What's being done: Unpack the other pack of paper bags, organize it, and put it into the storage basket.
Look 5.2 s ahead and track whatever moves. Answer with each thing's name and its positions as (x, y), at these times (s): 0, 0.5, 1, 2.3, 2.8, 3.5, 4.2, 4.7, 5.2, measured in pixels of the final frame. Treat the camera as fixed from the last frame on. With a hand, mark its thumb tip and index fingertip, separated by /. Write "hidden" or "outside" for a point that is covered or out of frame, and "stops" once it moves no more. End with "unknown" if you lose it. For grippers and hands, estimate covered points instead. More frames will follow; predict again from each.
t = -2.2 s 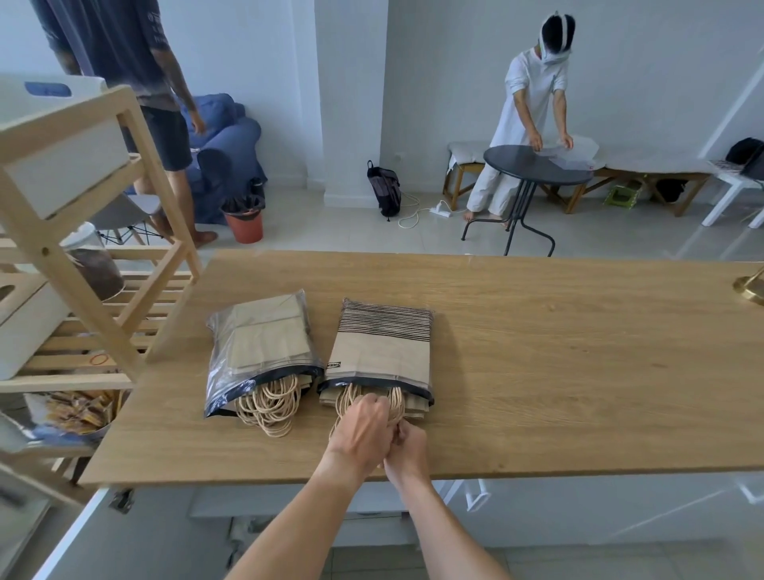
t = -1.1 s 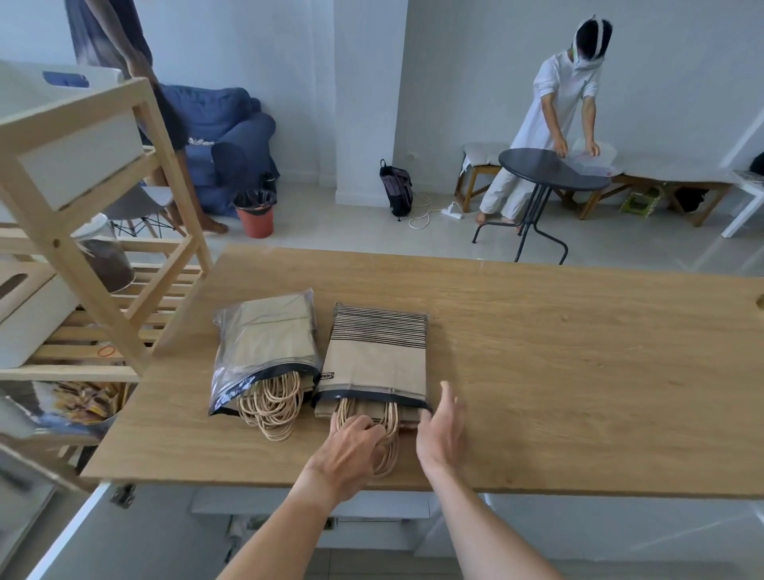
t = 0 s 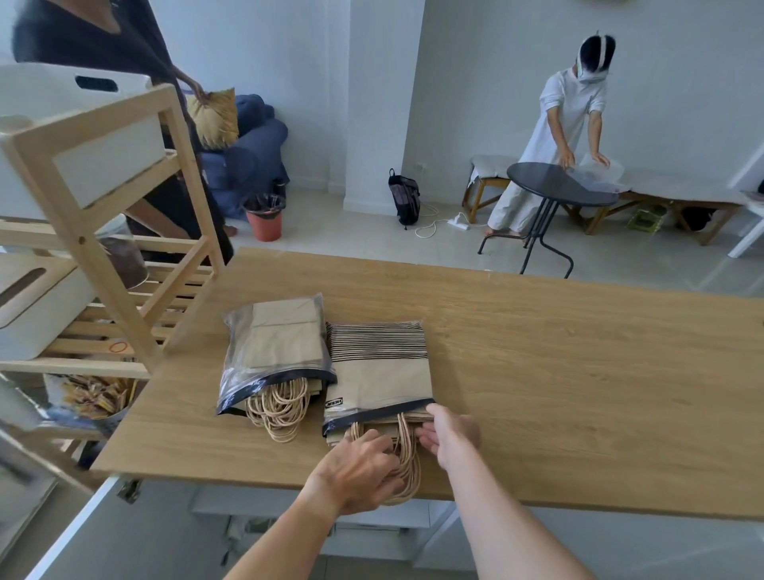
striped plastic pack of large paper bags: (378, 377) (375, 378) (378, 379) (403, 374) (412, 372) (413, 377) (404, 375) (407, 372) (414, 374)
stack of brown paper bags: (378, 393) (374, 396) (379, 399) (401, 407) (409, 428) (409, 441) (407, 480) (403, 455) (392, 387)
left hand: (401, 477)/(385, 467) (398, 479)/(376, 478) (358, 430)/(362, 401) (390, 412)/(369, 379) (391, 401)/(378, 375) (375, 433)/(349, 411) (389, 441)/(367, 461) (386, 437)/(386, 470) (367, 397)/(376, 422)
right hand: (427, 413)/(430, 423) (395, 413)/(400, 421) (399, 423)/(400, 423) (414, 421)/(417, 428) (412, 463)/(434, 450) (442, 450)/(436, 454) (452, 409)/(442, 418) (485, 419)/(486, 412) (393, 363)/(396, 356)

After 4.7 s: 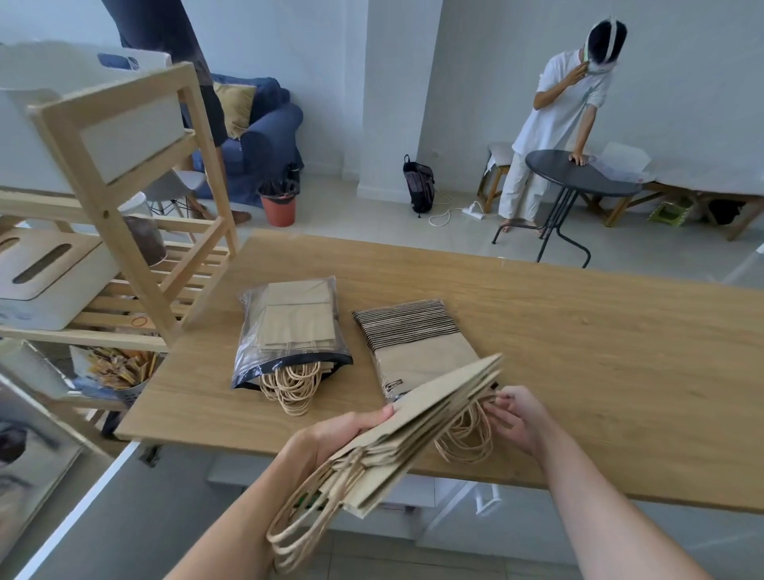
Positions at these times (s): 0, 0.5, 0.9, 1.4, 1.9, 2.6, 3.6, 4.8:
stack of brown paper bags: (412, 431) (402, 366) (371, 350) (354, 334) (346, 334) (342, 333) (345, 333) (349, 335)
left hand: (395, 413)/(395, 445) (378, 376)/(386, 400) (366, 352)/(362, 352) (376, 393)/(351, 326) (353, 362)/(344, 341) (319, 321)/(342, 307) (310, 332)/(335, 309) (349, 329)/(352, 331)
right hand: (494, 401)/(495, 395) (404, 342)/(407, 336) (380, 340)/(379, 332) (349, 307)/(354, 309) (334, 300)/(342, 308) (346, 303)/(339, 311) (359, 303)/(365, 312) (362, 320)/(349, 345)

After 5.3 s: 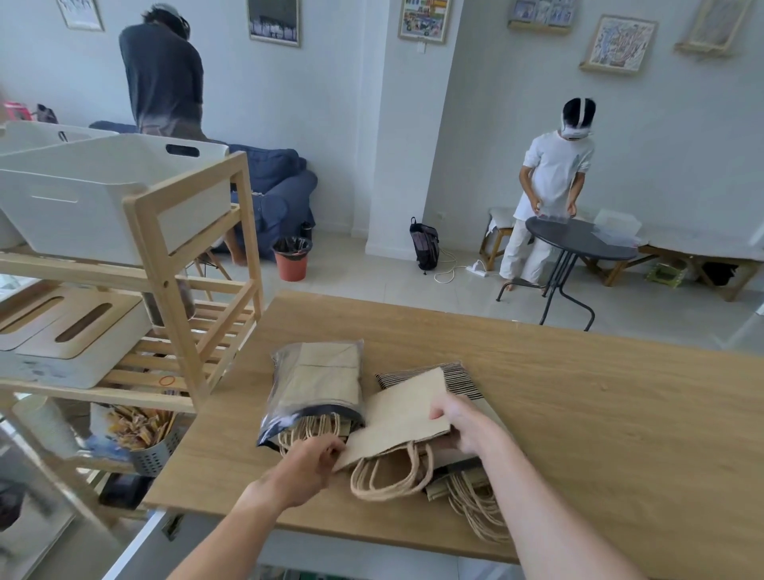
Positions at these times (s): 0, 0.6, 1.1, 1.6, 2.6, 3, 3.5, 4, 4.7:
stack of brown paper bags: (398, 419) (366, 408) (346, 439) (343, 446) (373, 335) (301, 176) (124, 93) (137, 171) (147, 201)
left hand: (324, 479)/(346, 453) (315, 406)/(313, 388) (303, 445)/(303, 417) (296, 464)/(299, 425) (316, 365)/(326, 357) (241, 176)/(259, 194) (32, 88)/(49, 87) (80, 168)/(89, 169) (107, 212)/(104, 207)
right hand: (432, 423)/(426, 417) (440, 352)/(425, 375) (404, 392)/(393, 402) (407, 393)/(392, 436) (438, 307)/(421, 308) (357, 196)/(347, 172) (166, 124)/(164, 123) (151, 183)/(176, 183) (143, 219)/(161, 218)

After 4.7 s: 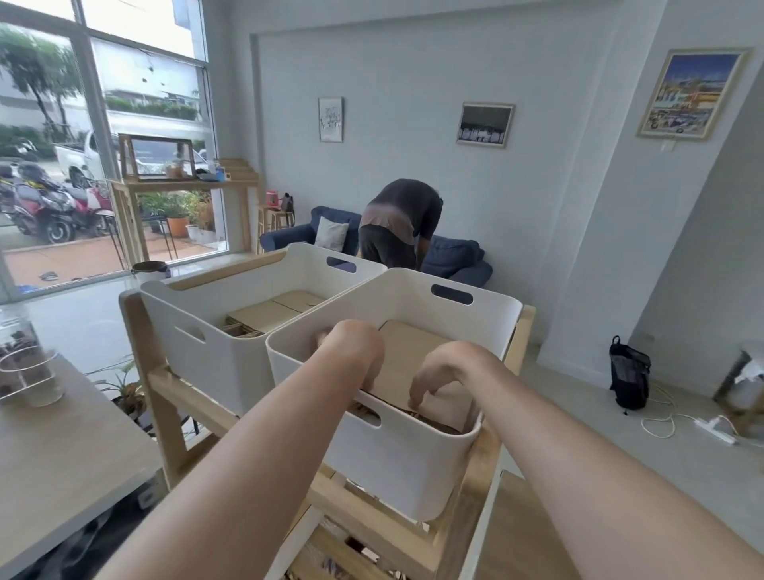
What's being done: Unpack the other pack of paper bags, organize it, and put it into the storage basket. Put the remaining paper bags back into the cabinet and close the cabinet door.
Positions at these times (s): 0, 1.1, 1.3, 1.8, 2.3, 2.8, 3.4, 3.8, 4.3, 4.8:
left hand: (367, 383)/(361, 368) outside outside outside outside unknown
right hand: (407, 403)/(417, 391) outside outside outside outside unknown

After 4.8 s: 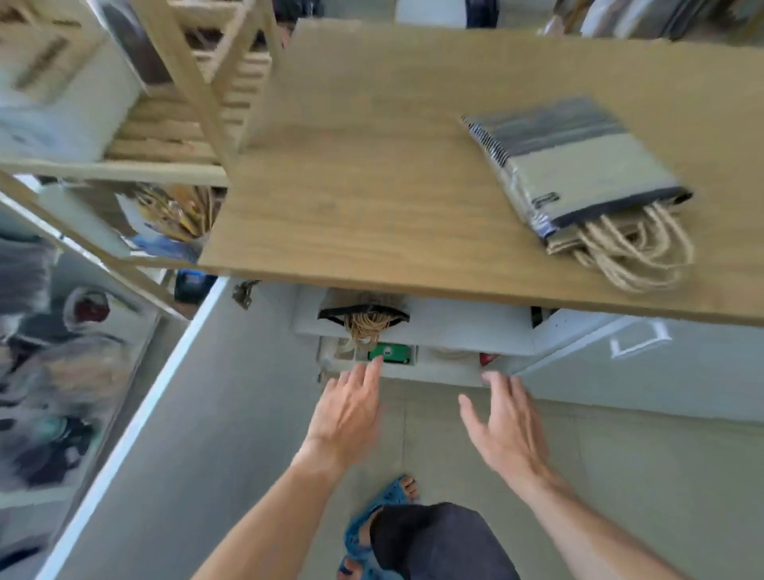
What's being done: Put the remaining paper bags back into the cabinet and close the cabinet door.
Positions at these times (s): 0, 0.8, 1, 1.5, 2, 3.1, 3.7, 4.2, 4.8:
striped plastic pack of large paper bags: (575, 173) (549, 175) (541, 184) (544, 193) (523, 294) (445, 312) (444, 285) (447, 308) (447, 308)
left hand: (377, 392)/(374, 353) (549, 203)/(528, 200) (563, 188)/(523, 181) (540, 202)/(528, 208) (482, 336)/(474, 326) (429, 359)/(400, 324) (423, 300)/(400, 278) (402, 361)/(382, 351) outside/(137, 536)
right hand: (460, 399)/(484, 382) (665, 194)/(675, 175) (661, 197)/(640, 180) (615, 192)/(661, 187) (588, 326)/(650, 316) (469, 336)/(503, 322) (460, 291)/(492, 283) (463, 350)/(491, 341) (215, 479)/(234, 411)

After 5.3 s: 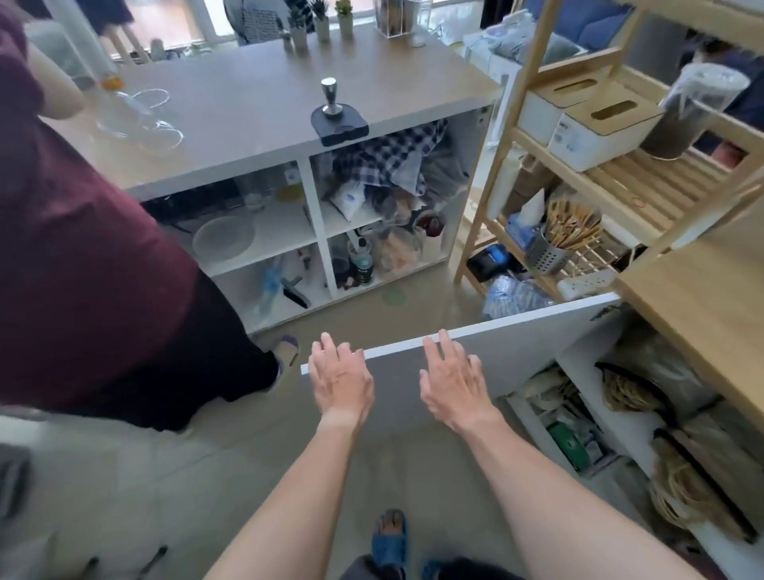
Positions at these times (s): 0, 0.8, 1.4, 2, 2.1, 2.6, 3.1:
white cabinet door: (466, 371) (516, 433) (597, 485) (650, 473) (657, 461) (641, 444) (641, 433)
left hand: (353, 356)/(346, 349) (438, 571)/(435, 555) outside outside outside outside outside
right hand: (422, 368)/(428, 336) (583, 575)/(587, 515) outside outside outside outside outside

